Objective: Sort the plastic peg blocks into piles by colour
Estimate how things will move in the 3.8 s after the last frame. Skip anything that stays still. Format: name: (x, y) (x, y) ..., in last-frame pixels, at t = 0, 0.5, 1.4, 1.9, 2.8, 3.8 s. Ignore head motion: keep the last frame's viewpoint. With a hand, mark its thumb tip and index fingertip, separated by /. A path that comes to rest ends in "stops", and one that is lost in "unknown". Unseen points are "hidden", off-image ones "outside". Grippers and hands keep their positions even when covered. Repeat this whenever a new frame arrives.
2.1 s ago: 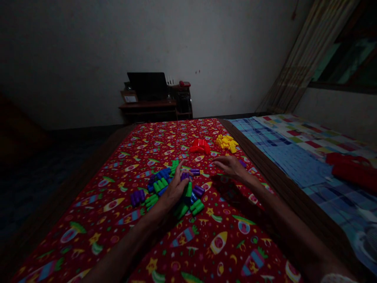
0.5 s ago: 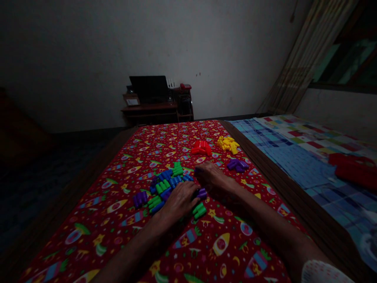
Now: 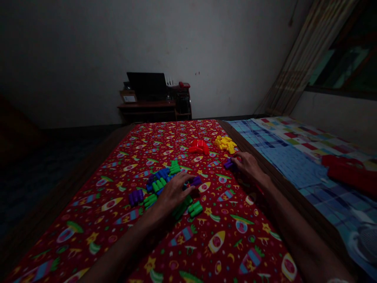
purple peg block: (196, 182) (203, 175) hidden hidden hidden hidden
purple peg block: hidden hidden (170, 201) (185, 191) (237, 160) hidden
left hand: (194, 186)/(196, 180) (193, 180)/(191, 180) (164, 200)/(168, 192) (181, 197)/(186, 187) (177, 200)/(182, 189) (150, 185)/(153, 177)
right hand: (234, 159)/(234, 157) (207, 176)/(202, 174) (206, 173)/(202, 175) (192, 194)/(186, 189) (235, 154)/(232, 156) (233, 166)/(232, 166)

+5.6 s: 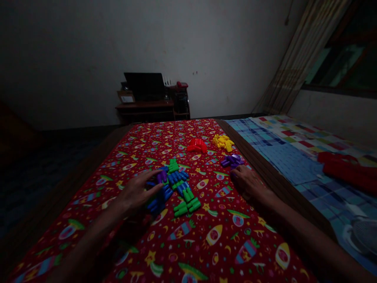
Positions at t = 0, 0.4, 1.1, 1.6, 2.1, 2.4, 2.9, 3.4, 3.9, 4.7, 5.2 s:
purple peg block: (162, 178) (216, 179) (237, 172) stops
purple peg block: hidden hidden hidden hidden hidden hidden hidden (165, 180) (164, 180) (237, 153) hidden
left hand: (164, 183)/(162, 172) (215, 186)/(213, 172) (190, 192)/(195, 192) (182, 190)/(187, 189) (183, 190)/(188, 190) (153, 178)/(158, 175) (153, 184)/(155, 172) (160, 184)/(159, 176) (157, 186)/(157, 179) (153, 186)/(155, 182) (166, 175)/(163, 170)

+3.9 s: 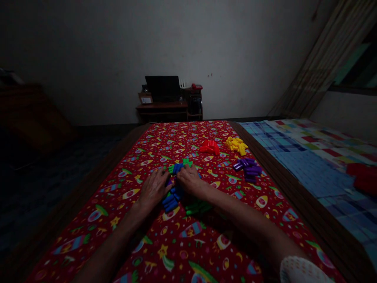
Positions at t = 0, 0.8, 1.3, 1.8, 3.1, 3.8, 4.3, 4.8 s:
purple peg block: (177, 178) (251, 157) hidden hidden hidden hidden hidden hidden
purple peg block: hidden hidden (175, 187) (220, 172) hidden hidden hidden hidden
blue peg block: hidden hidden hidden hidden hidden (194, 184) (190, 182) (208, 167)
left hand: (171, 183)/(171, 176) (167, 182)/(169, 179) (180, 173)/(177, 168) (193, 182)/(192, 171) (185, 165)/(186, 166) (190, 193)/(195, 184) (185, 176)/(185, 166) (192, 190)/(198, 182)
right hand: (179, 180)/(177, 180) (250, 162)/(247, 158) (219, 178)/(213, 174) (219, 179)/(215, 169) (186, 181)/(182, 169) (210, 168)/(208, 164) (187, 185)/(180, 176) (209, 164)/(205, 161)

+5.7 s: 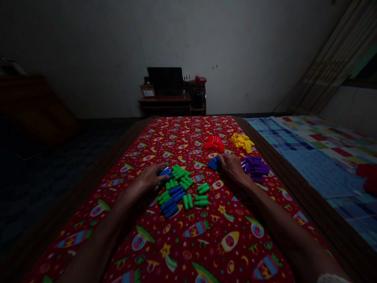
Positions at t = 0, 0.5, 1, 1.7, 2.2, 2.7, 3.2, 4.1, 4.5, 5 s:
blue peg block: (166, 172) (166, 164) (202, 158) (210, 161) hidden hidden hidden hidden hidden hidden
blue peg block: hidden hidden (165, 169) (186, 170) (219, 164) hidden hidden hidden hidden hidden
blue peg block: (177, 193) (177, 193) (177, 193) (177, 193) (177, 193) (181, 188) (198, 166) hidden hidden hidden
blue peg block: (167, 205) (167, 205) (167, 205) (167, 205) (167, 205) (172, 202) (177, 198) (194, 179) (223, 157) hidden
blue peg block: (171, 211) (171, 211) (171, 211) (171, 211) (171, 211) (171, 211) (171, 211) (171, 211) (173, 208) (176, 193)
left hand: (168, 176)/(167, 166) (172, 168)/(170, 161) (174, 170)/(175, 162) (183, 174)/(181, 157) (170, 170)/(173, 168) (181, 188)/(178, 188) (188, 182)/(189, 179) (193, 179)/(189, 167) (168, 209)/(177, 194) (177, 197)/(180, 192)
right hand: (219, 157)/(219, 163) (205, 166)/(200, 163) (201, 165)/(197, 160) (192, 173)/(187, 170) (222, 165)/(222, 168) (219, 163)/(220, 165) (203, 167)/(201, 168) (194, 185)/(186, 180) (223, 153)/(224, 159) (220, 157)/(216, 159)

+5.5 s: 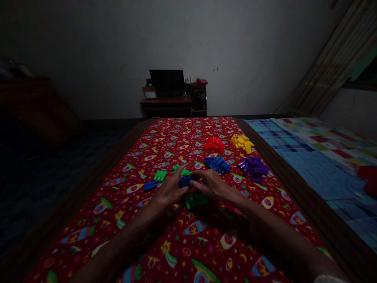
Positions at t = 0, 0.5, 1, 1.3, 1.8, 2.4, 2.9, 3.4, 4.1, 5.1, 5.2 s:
blue peg block: (186, 182) (191, 188) (191, 189) (193, 177) (216, 156) hidden hidden hidden hidden hidden hidden
blue peg block: (150, 186) (153, 183) (163, 183) (170, 175) (171, 174) (194, 166) (215, 156) hidden hidden hidden hidden
green peg block: (203, 188) (203, 188) (203, 188) (203, 188) (203, 188) (203, 188) (203, 188) (203, 188) (203, 188) (219, 189) (230, 187)
left hand: (189, 186)/(188, 167) (158, 188)/(160, 177) (165, 185)/(169, 176) (170, 179)/(172, 171) (174, 175)/(173, 170) (184, 173)/(184, 170) (166, 168)/(169, 163) (167, 170)/(171, 163) (173, 167)/(177, 163) (188, 208)/(193, 190) (184, 203)/(192, 191)
right hand: (192, 183)/(190, 183) (196, 185)/(207, 190) (199, 190)/(199, 189) (201, 176)/(199, 176) (219, 154)/(217, 158) (199, 171)/(194, 164) (217, 156)/(216, 156) (203, 180)/(197, 172) (220, 182)/(214, 167) (222, 196)/(220, 192) (233, 192)/(232, 189)

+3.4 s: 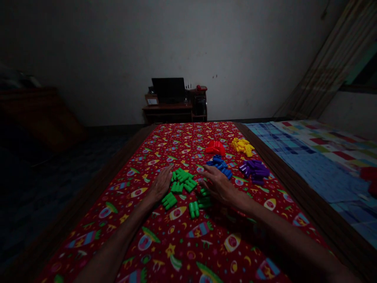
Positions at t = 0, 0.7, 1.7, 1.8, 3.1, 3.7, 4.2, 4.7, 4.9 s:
green peg block: (206, 191) (206, 191) (222, 192) (233, 190) (244, 196) hidden hidden hidden hidden
green peg block: (194, 209) (194, 209) (196, 210) (197, 210) (197, 210) (240, 180) (242, 194) (242, 194) hidden
green peg block: (190, 185) (190, 185) (190, 185) (190, 185) (190, 185) (190, 185) (190, 185) (210, 199) (230, 179)
left hand: (171, 173)/(173, 167) (176, 170)/(180, 167) (191, 211)/(196, 193) (187, 207)/(195, 194) (183, 203)/(191, 197) (180, 203)/(189, 198) (185, 195)/(188, 183) (201, 208)/(203, 195) (193, 207)/(195, 193)
right hand: (206, 183)/(199, 175) (223, 185)/(216, 170) (225, 199)/(222, 195) (235, 195)/(234, 192) (217, 203)/(213, 201) (239, 184)/(237, 184) (214, 202)/(209, 200) (213, 202)/(208, 193) (234, 186)/(229, 181)

